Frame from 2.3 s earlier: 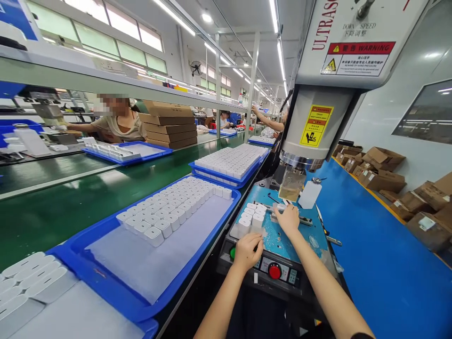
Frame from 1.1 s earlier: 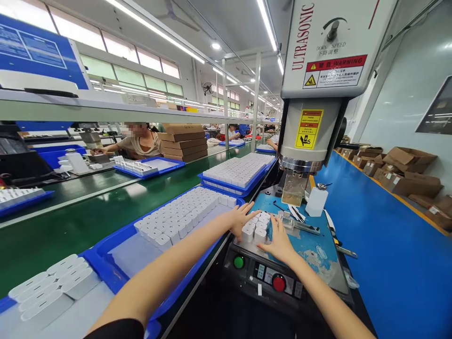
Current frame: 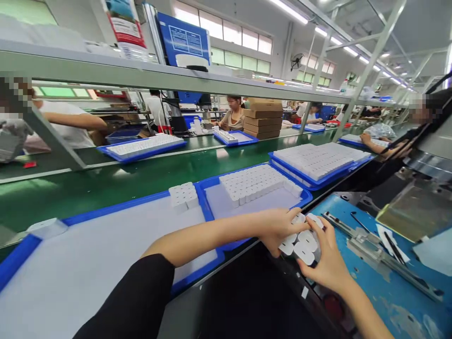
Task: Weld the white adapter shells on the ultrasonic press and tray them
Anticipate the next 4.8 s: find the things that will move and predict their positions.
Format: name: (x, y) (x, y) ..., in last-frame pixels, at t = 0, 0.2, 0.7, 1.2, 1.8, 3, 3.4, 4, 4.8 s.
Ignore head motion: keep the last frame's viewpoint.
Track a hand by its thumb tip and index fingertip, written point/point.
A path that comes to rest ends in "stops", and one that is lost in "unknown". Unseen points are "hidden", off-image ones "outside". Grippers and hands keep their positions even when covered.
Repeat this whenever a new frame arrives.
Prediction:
batch of white adapter shells: (302, 240) (257, 232) (185, 225) (187, 224) (186, 223) (188, 220) stops
left hand: (278, 258)/(312, 226) (233, 259)/(264, 215) (164, 253)/(190, 210) (167, 255)/(189, 210) (169, 253)/(168, 233) unknown
right hand: (302, 256)/(308, 220) (261, 253)/(258, 209) (190, 242)/(179, 203) (194, 238)/(180, 206) (202, 232)/(190, 203) (177, 255)/(172, 252) (213, 264)/(205, 254) (234, 206)/(242, 199) (233, 206)/(242, 201)

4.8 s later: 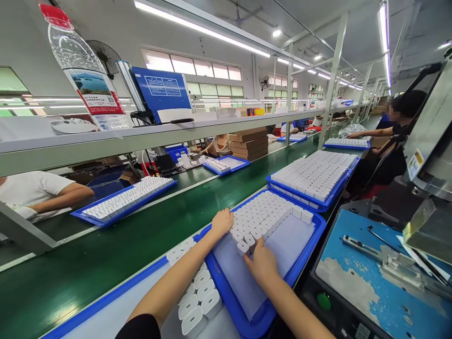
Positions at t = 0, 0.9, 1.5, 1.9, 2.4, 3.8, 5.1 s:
handful of white adapter shells: hidden (241, 233) (240, 237) (239, 238) (237, 237) (318, 266) (423, 300)
handful of white adapter shells: hidden (249, 245) (247, 252) (247, 253) (246, 249) (367, 285) outside
left hand: (231, 212)/(230, 216) (236, 216)/(233, 221) (239, 224)/(234, 227) (238, 227)/(237, 222) (237, 253)/(244, 229) (334, 301)/(323, 261) outside/(432, 285)
right hand: (248, 255)/(256, 244) (244, 256)/(256, 246) (242, 260)/(253, 247) (241, 259)/(253, 244) (241, 255)/(249, 240) (369, 300)/(362, 269) outside

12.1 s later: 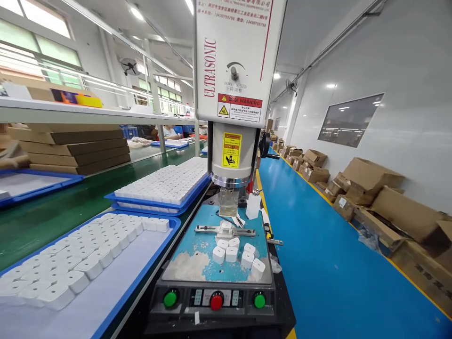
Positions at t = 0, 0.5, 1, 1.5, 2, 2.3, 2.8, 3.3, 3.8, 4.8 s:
white adapter shell: (226, 227) (226, 227) (226, 227) (225, 230) (212, 222) (190, 239) stops
white adapter shell: (258, 268) (258, 268) (258, 268) (257, 269) (259, 250) (237, 226) (226, 228) stops

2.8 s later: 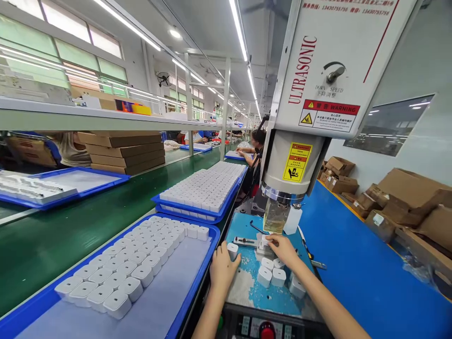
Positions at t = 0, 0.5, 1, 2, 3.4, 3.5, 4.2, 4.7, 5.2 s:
white adapter shell: (266, 240) (268, 242) (268, 242) (266, 241) (230, 256) stops
white adapter shell: (297, 289) (297, 289) (297, 289) (308, 286) (289, 247) (280, 243) (266, 241) stops
left hand: (236, 254)/(227, 243) (230, 267)/(227, 263) (231, 293)/(236, 296) (268, 245)/(262, 245) (232, 263)/(222, 252) (231, 264)/(222, 254) (228, 265)/(221, 253) (228, 277)/(223, 266) (230, 290)/(232, 289)
right hand: (271, 242)/(266, 240) (283, 258)/(279, 255) (302, 308)/(297, 297) (316, 295)/(313, 294) (293, 251)/(292, 252) (284, 244)/(283, 245) (271, 241)/(269, 243) stops

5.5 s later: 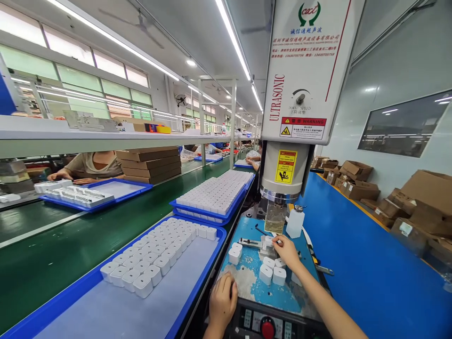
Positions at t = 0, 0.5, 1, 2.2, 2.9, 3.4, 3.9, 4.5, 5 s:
white adapter shell: (270, 241) (270, 243) (270, 240) outside outside outside outside outside outside
left hand: (232, 283)/(236, 282) (232, 283)/(236, 283) (233, 282)/(236, 282) outside/(310, 329) outside outside outside outside outside
right hand: (274, 242)/(273, 244) (274, 244)/(272, 245) (275, 242)/(274, 243) outside/(326, 338) outside outside/(318, 331) outside/(313, 326) outside outside

